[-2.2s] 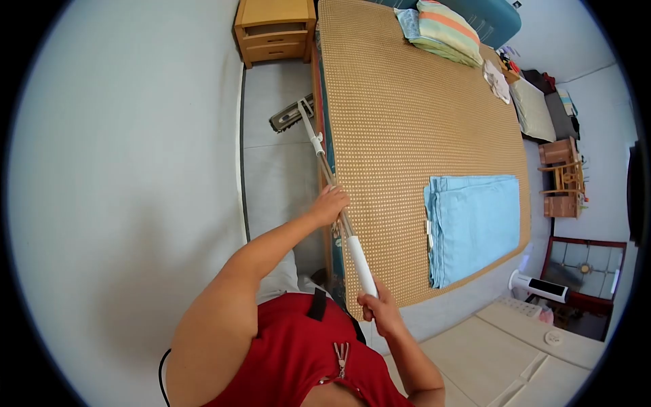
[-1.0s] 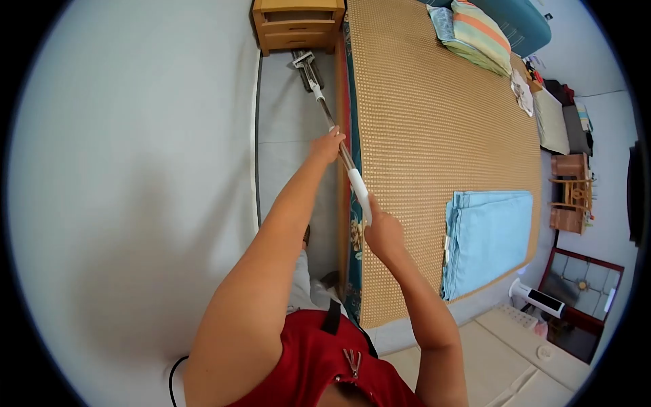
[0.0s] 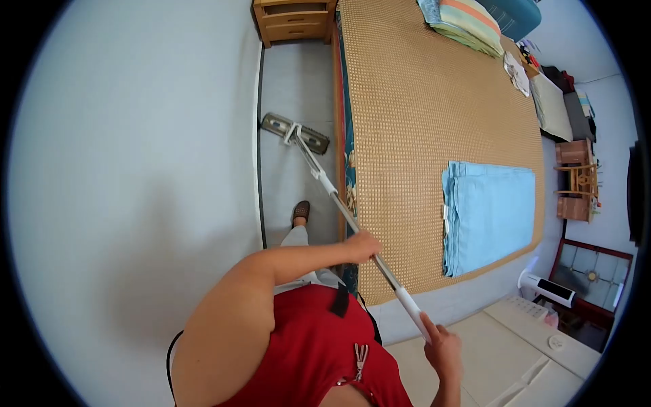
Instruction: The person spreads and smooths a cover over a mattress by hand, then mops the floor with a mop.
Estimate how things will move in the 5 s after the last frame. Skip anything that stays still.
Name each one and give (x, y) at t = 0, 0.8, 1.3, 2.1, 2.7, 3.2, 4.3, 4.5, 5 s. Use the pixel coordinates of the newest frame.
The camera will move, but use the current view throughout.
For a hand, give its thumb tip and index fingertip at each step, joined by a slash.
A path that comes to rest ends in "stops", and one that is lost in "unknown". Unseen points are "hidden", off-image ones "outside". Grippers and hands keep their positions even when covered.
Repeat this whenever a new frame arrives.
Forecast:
flat mop with white and steel handle: (346, 214) (318, 130) (316, 118) (355, 264) (341, 155) (337, 115) (344, 313) (338, 290) (336, 291)
left hand: (370, 255)/(371, 253) (326, 163)/(330, 163) (331, 152)/(336, 147) (374, 304)/(375, 304) (348, 189)/(357, 178) (326, 158)/(334, 138) (353, 323)/(356, 323) (347, 302)/(352, 302) (333, 275)/(340, 271)
right hand: (429, 342)/(424, 314) (360, 238)/(370, 211) (380, 219)/(373, 186) (409, 385)/(418, 365) (361, 262)/(372, 233) (361, 189)/(365, 161) outside/(395, 403) (377, 402)/(385, 386) (377, 376)/(372, 358)

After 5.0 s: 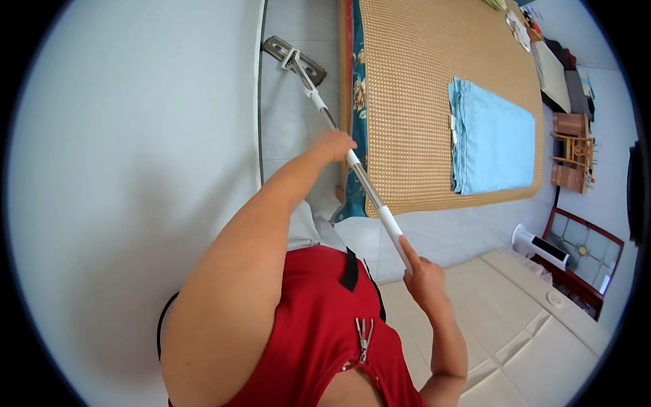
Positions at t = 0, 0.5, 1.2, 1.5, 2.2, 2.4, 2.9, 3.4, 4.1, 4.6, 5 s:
flat mop with white and steel handle: (352, 158) (383, 264) (387, 280) (384, 262) (390, 292) (388, 300) (382, 269) (388, 278) (418, 309) (417, 300) (408, 303)
left hand: (343, 154)/(351, 151) (375, 253)/(380, 249) (378, 262)/(382, 262) (380, 245)/(384, 244) (381, 278)/(381, 276) (376, 290)/(376, 289) (372, 251)/(375, 250) (380, 257)/(383, 255) (403, 287)/(406, 284) (406, 277)/(409, 273) (400, 274)/(403, 271)
right hand: (410, 271)/(405, 238) (439, 351)/(431, 333) (415, 370)/(422, 351) (418, 356)/(424, 336) (449, 371)/(456, 357) (445, 376)/(452, 365) (428, 362)/(438, 352) (445, 357)/(452, 347) (475, 353)/(480, 349) (479, 352)/(484, 348) (475, 354)/(477, 350)

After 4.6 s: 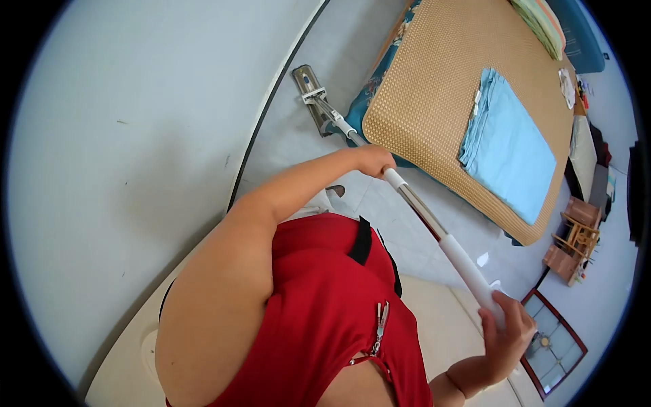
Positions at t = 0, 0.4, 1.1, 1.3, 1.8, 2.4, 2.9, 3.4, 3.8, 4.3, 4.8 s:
flat mop with white and steel handle: (393, 178) (378, 168) (410, 239) (412, 243) (389, 250) (427, 278) (463, 255) (471, 258) (471, 261) (436, 266) (395, 275)
left hand: (382, 178)/(387, 175) (375, 166)/(382, 162) (402, 215)/(403, 211) (404, 219)/(406, 216) (387, 211)/(389, 208) (417, 246)/(418, 244) (447, 227)/(448, 227) (464, 236)/(465, 237) (464, 244)/(465, 244) (432, 237)/(433, 237) (385, 240)/(387, 239)
right hand: (483, 312)/(499, 297) (487, 296)/(502, 272) (507, 301)/(507, 292) (514, 297)/(515, 292) (471, 317)/(472, 311) (505, 312)/(508, 306) (542, 275)/(539, 275) (543, 296)/(541, 291) (541, 303)/(541, 297) (510, 315)/(505, 310) (476, 311)/(471, 310)

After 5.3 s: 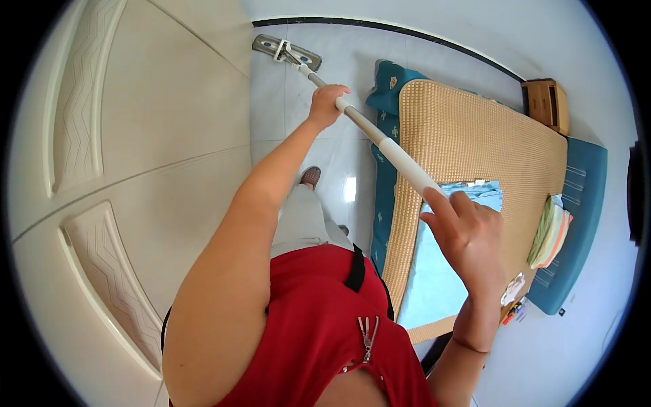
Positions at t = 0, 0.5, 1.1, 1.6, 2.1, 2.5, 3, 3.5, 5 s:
flat mop with white and steel handle: (344, 105) (382, 258) (391, 302) (367, 310) (373, 333) (354, 318) (352, 336) (382, 375) (392, 368)
left hand: (346, 101)/(348, 94) (376, 218)/(378, 214) (393, 266)/(396, 267) (379, 275)/(381, 274) (377, 313)/(376, 315) (357, 289)/(358, 290) (353, 300)/(356, 299) (381, 353)/(383, 354) (396, 345)/(398, 345)
right hand: (428, 219)/(438, 197) (447, 346)/(459, 340) (428, 386)/(438, 383) (397, 397)/(405, 393) outside (395, 397)/(404, 395) (392, 394)/(394, 393) outside outside

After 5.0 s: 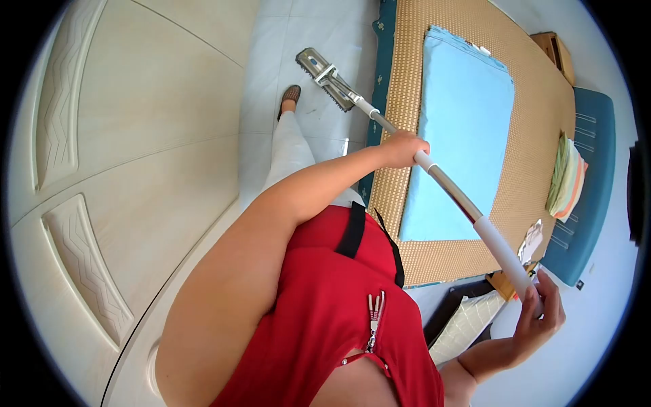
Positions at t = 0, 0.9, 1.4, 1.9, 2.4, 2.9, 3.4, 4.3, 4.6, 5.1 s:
flat mop with white and steel handle: (423, 161) (419, 154) (422, 156) (406, 146) (381, 180) (401, 262) (415, 258) (413, 262) (369, 190) (364, 229)
left hand: (419, 160)/(423, 156) (413, 155)/(417, 151) (411, 152)/(414, 149) (401, 153)/(406, 148) (382, 175)/(390, 171) (389, 235)/(398, 233) (404, 234)/(410, 234) (404, 236)/(408, 239) (367, 161)/(373, 160) (372, 189)/(374, 179)
right hand: (535, 286)/(543, 275) (547, 297)/(556, 284) (538, 323)/(563, 294) (528, 326)/(548, 308) (436, 357)/(466, 341) (427, 378)/(444, 372) (429, 377)/(443, 372) (460, 392)/(473, 385) (423, 345)/(440, 338) (423, 366)/(441, 359)

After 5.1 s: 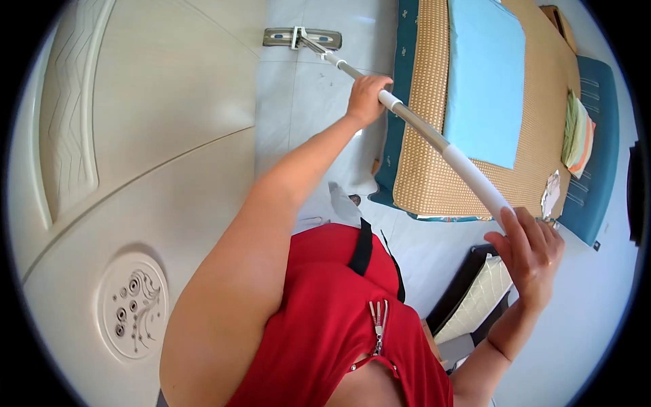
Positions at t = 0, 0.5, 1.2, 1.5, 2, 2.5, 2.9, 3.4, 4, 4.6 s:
flat mop with white and steel handle: (389, 100) (406, 258) (420, 228) (400, 207) (379, 230) (377, 322) (385, 332) (360, 293) (363, 329) (386, 363)
left hand: (390, 93)/(390, 83) (405, 224)/(404, 217) (412, 196)/(418, 197) (402, 178)/(409, 174) (381, 190)/(388, 188) (377, 291)/(378, 293) (381, 306)/(385, 308) (356, 251)/(361, 250) (367, 294)/(366, 293) (385, 341)/(388, 342)
right hand: (490, 235)/(510, 209) (471, 343)/(485, 339) (458, 340)/(468, 339) (431, 324)/(444, 321) (398, 338)/(405, 331) (401, 385)/(406, 382) (411, 391)/(419, 390) (392, 362)/(399, 362) (398, 379)/(402, 382) (415, 403)/(420, 403)

